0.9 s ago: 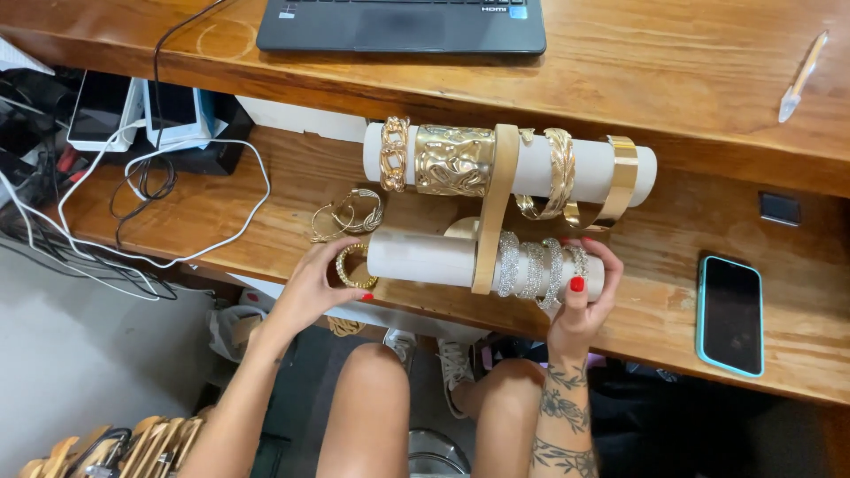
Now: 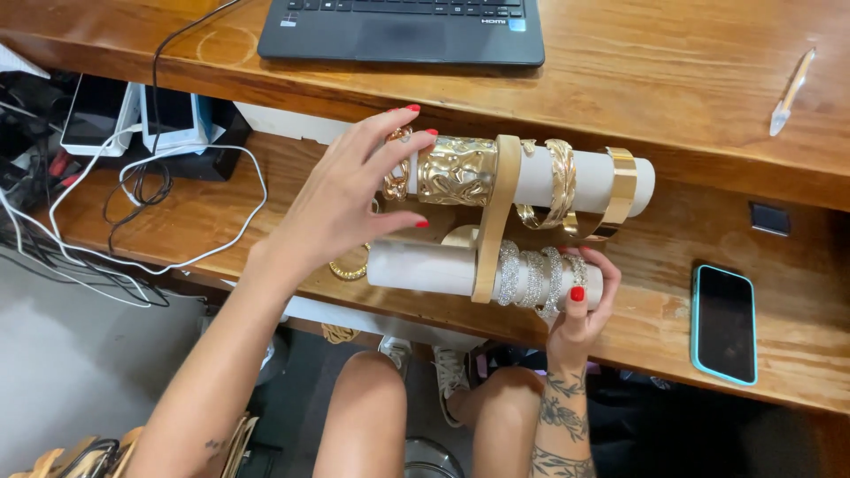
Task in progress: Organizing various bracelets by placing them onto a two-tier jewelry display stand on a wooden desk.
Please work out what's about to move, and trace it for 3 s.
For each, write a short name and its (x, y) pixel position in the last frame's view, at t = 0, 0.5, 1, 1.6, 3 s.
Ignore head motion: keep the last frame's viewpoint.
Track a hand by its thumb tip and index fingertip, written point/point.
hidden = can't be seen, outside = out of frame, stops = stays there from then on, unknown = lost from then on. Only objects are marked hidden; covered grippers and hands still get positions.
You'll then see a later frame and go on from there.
gold chain-link bracelet: (396, 166) (389, 164) (374, 161) (372, 154) (322, 170)
left hand: (420, 224)/(431, 138) (397, 196)/(422, 139) (386, 188)/(409, 133) (376, 201)/(403, 133) (338, 182)/(315, 150)

